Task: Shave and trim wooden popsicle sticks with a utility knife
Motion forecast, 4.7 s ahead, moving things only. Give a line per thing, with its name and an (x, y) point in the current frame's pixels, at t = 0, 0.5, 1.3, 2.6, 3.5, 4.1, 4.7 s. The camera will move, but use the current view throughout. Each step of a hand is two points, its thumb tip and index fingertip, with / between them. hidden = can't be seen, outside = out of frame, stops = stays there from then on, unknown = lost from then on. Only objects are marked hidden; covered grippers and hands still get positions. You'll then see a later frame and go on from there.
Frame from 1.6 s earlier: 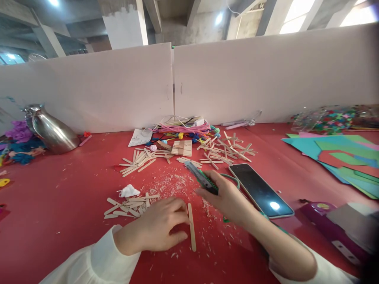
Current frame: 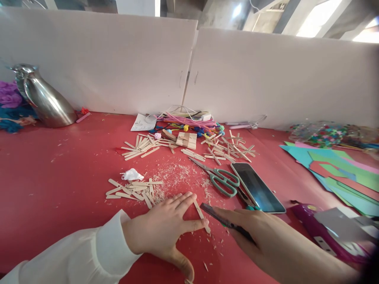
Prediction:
green and black utility knife: (227, 223) (227, 223) (224, 224) (229, 224) (220, 219) (229, 221) (226, 223)

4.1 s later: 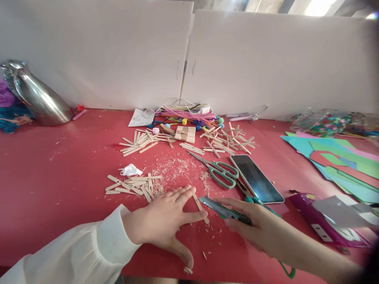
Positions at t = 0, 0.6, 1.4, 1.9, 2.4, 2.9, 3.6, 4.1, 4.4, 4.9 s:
green and black utility knife: (227, 212) (224, 214) (222, 214) (229, 213) (225, 217) (224, 216) (223, 209) (224, 219) (232, 215) (233, 221)
wooden popsicle stick: (200, 208) (200, 208) (200, 208) (200, 208) (200, 208) (200, 208) (201, 209) (200, 209) (197, 206) (196, 198)
right hand: (225, 219)/(210, 201) (235, 217)/(207, 201) (238, 225)/(206, 202) (238, 219)/(211, 199) (231, 217)/(206, 200) (230, 218)/(204, 200) (229, 219)/(204, 203) (228, 222)/(205, 201) (239, 220)/(213, 196) (244, 226)/(215, 202)

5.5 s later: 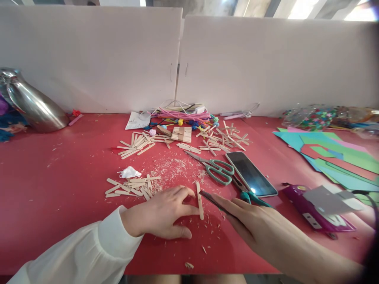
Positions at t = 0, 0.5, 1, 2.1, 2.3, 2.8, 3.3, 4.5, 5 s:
green and black utility knife: (225, 210) (223, 212) (224, 215) (225, 219) (225, 219) (225, 217) hidden (216, 218) hidden
wooden popsicle stick: (200, 200) (196, 204) (199, 208) (198, 209) (198, 209) (198, 209) hidden (199, 215) (197, 210)
left hand: (192, 238)/(202, 214) (190, 264)/(204, 212) (194, 275)/(206, 210) unknown
right hand: (235, 213)/(209, 194) (230, 216)/(205, 196) (227, 215)/(203, 200) (231, 222)/(205, 204) (231, 221)/(204, 202) (227, 219)/(203, 202) unknown

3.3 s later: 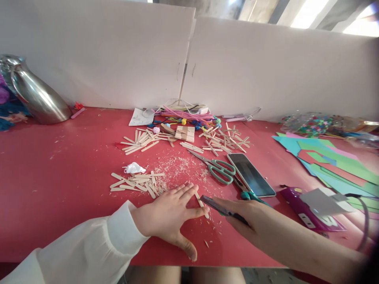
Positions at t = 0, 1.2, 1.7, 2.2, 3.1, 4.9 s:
green and black utility knife: hidden (219, 214) hidden hidden (240, 211) hidden

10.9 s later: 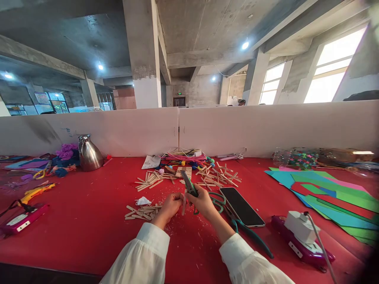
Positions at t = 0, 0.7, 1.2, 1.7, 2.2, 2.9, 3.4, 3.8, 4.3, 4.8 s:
green and black utility knife: (192, 187) (193, 191) (195, 209) (209, 226) (212, 233) (211, 231) (210, 232) (210, 230) (210, 231) (209, 228)
wooden popsicle stick: (184, 204) (185, 202) (185, 224) (184, 219) (192, 229) (193, 231) (194, 232) (193, 231) (194, 231) hidden
left hand: (185, 201)/(187, 204) (186, 200)/(186, 204) (186, 207)/(185, 207) (179, 261)/(190, 227) (183, 282)/(198, 236) unknown

